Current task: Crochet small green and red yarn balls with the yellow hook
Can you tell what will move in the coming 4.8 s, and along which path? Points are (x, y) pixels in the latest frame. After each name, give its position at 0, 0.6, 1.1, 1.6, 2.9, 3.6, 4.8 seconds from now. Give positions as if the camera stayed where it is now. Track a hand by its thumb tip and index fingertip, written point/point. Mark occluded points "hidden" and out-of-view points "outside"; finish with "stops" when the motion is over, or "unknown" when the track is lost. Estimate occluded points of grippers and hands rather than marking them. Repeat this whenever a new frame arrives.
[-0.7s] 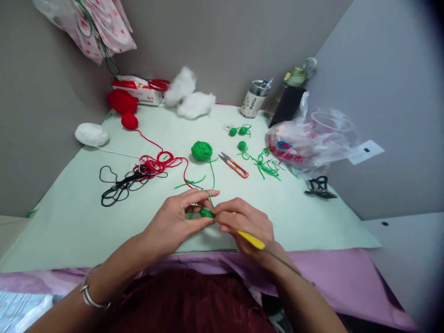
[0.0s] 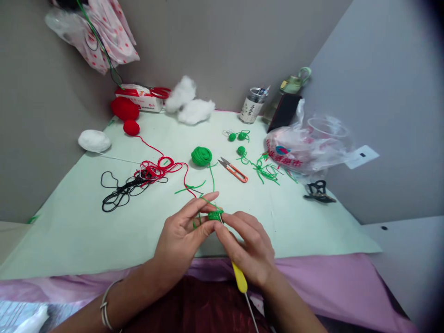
yellow-handled crochet hook: (239, 276) (278, 244) (267, 230) (261, 216) (268, 205) (271, 212) (254, 259)
left hand: (222, 218)/(217, 195) (219, 225)/(222, 198) (222, 226)/(224, 196) (224, 224)/(221, 194) (224, 233)/(230, 205) (221, 232)/(228, 205) (219, 217)/(219, 193)
right hand: (225, 230)/(212, 230) (239, 231)/(230, 227) (233, 219)/(224, 218) (230, 213)/(220, 212) (249, 209)/(238, 214) (245, 215)/(232, 219) (224, 228)/(214, 224)

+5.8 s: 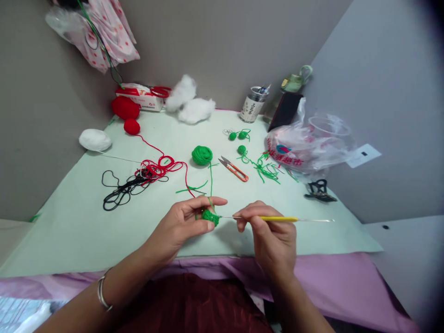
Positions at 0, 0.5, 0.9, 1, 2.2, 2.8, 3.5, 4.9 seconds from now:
yellow-handled crochet hook: (279, 219) (266, 238) (255, 245) (244, 258) (270, 207) (271, 240) (240, 262) (271, 210)
small green crochet piece: (211, 217) (224, 220) (222, 222) (217, 217) (217, 223) (218, 220) (221, 218) (217, 224)
left hand: (218, 224)/(225, 202) (229, 223)/(228, 194) (227, 215)/(228, 196) (226, 213)/(229, 197) (227, 233)/(229, 206) (223, 217)/(227, 197) (227, 218)/(222, 193) (228, 235)/(230, 205)
right hand: (251, 214)/(242, 216) (234, 217)/(226, 212) (228, 219)/(217, 212) (228, 222)/(215, 215) (246, 211)/(233, 216) (237, 224)/(226, 218) (227, 225)/(217, 219) (246, 213)/(234, 217)

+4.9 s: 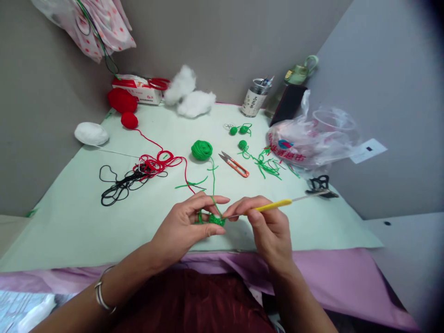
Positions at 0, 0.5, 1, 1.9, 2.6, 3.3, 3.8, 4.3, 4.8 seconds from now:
yellow-handled crochet hook: (273, 205) (276, 204) (273, 209) (270, 204) (255, 257) (281, 224) (247, 282) (284, 234) (270, 215)
left hand: (229, 230)/(230, 201) (230, 230)/(230, 200) (227, 230)/(231, 202) (227, 231)/(231, 206) (219, 219)/(225, 196) (223, 225)/(230, 195) (226, 223)/(222, 195) (223, 225)/(224, 190) (226, 225)/(229, 193)
right hand: (247, 209)/(234, 213) (253, 207)/(242, 212) (247, 213)/(235, 217) (246, 209)/(235, 215) (225, 230)/(213, 227) (247, 221)/(234, 221) (226, 232)/(213, 233) (248, 226)/(238, 224) (244, 217)/(235, 218)

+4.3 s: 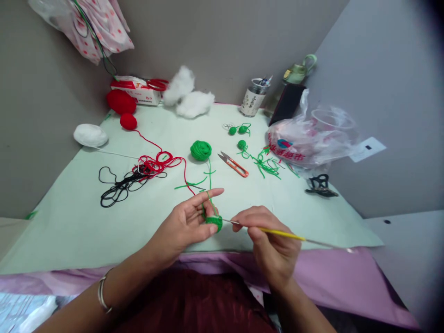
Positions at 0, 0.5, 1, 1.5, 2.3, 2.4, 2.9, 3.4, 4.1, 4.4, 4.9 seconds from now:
yellow-handled crochet hook: (283, 234) (269, 215) (266, 201) (268, 208) (273, 224) (269, 225) (269, 220) (264, 208) (267, 202) (272, 207) (241, 265)
small green crochet piece: (214, 223) (222, 225) (217, 228) (215, 233) (223, 226) (221, 226) (222, 222) (224, 226) (217, 222) (216, 222) (220, 216)
left hand: (222, 226)/(223, 190) (225, 225)/(229, 193) (224, 235)/(231, 197) (221, 232)/(238, 213) (233, 237)/(232, 202) (234, 238)/(231, 198) (234, 233)/(224, 190) (231, 234)/(237, 201) (224, 226)/(231, 197) (223, 227)/(228, 194) (224, 218)/(221, 191)
right hand: (247, 226)/(237, 224) (243, 217)/(234, 218) (248, 204)/(241, 214) (248, 212)/(241, 219) (242, 217)/(233, 217) (238, 219)/(228, 219) (238, 216)/(230, 216) (243, 210)/(236, 213) (248, 205)/(237, 210) (247, 210)/(235, 214) (227, 228)/(214, 224)

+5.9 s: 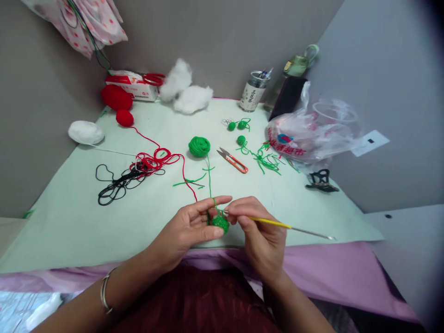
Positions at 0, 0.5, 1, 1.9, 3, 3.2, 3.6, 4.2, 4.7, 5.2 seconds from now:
yellow-handled crochet hook: (273, 223) (268, 213) (266, 207) (269, 210) (266, 200) (265, 211) (235, 261) (284, 210) (268, 208) (268, 216)
small green crochet piece: (220, 224) (219, 225) (218, 226) (217, 220) (215, 223) (214, 222) (218, 211) (211, 218) (220, 220) (218, 223)
left hand: (227, 231)/(229, 198) (225, 232)/(229, 189) (218, 223)/(227, 186) (227, 233)/(227, 192) (219, 227)/(227, 196) (217, 226)/(226, 196) (218, 208)/(220, 187) (224, 229)/(226, 190) (228, 230)/(226, 189) (226, 235)/(229, 190)
right hand: (239, 213)/(229, 213) (238, 213)/(229, 214) (242, 207)/(233, 209) (243, 209)/(233, 211) (243, 206)/(232, 214) (238, 212)/(228, 221) (225, 227)/(206, 224) (255, 209)/(245, 211) (240, 211)/(232, 212) (237, 210)/(230, 211)

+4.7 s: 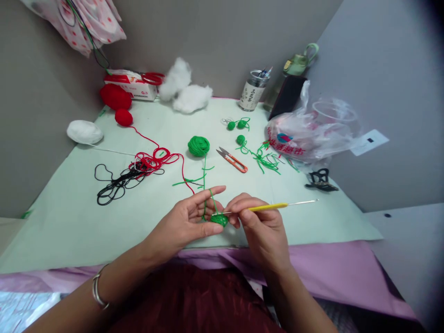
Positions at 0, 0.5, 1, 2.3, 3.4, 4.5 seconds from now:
yellow-handled crochet hook: (268, 207) (268, 215) (270, 199) (268, 206) (245, 274) (283, 212)
small green crochet piece: (219, 219) (217, 222) (218, 224) (212, 223) (223, 217) (211, 216)
left hand: (228, 230)/(226, 189) (226, 234)/(228, 190) (218, 228)/(231, 188) (227, 235)/(230, 199) (225, 220)/(223, 188) (211, 213)/(213, 198)
right hand: (240, 210)/(232, 212) (237, 210)/(229, 211) (250, 201)/(242, 207) (240, 212)/(229, 216) (227, 231)/(214, 231) (252, 209)/(243, 208)

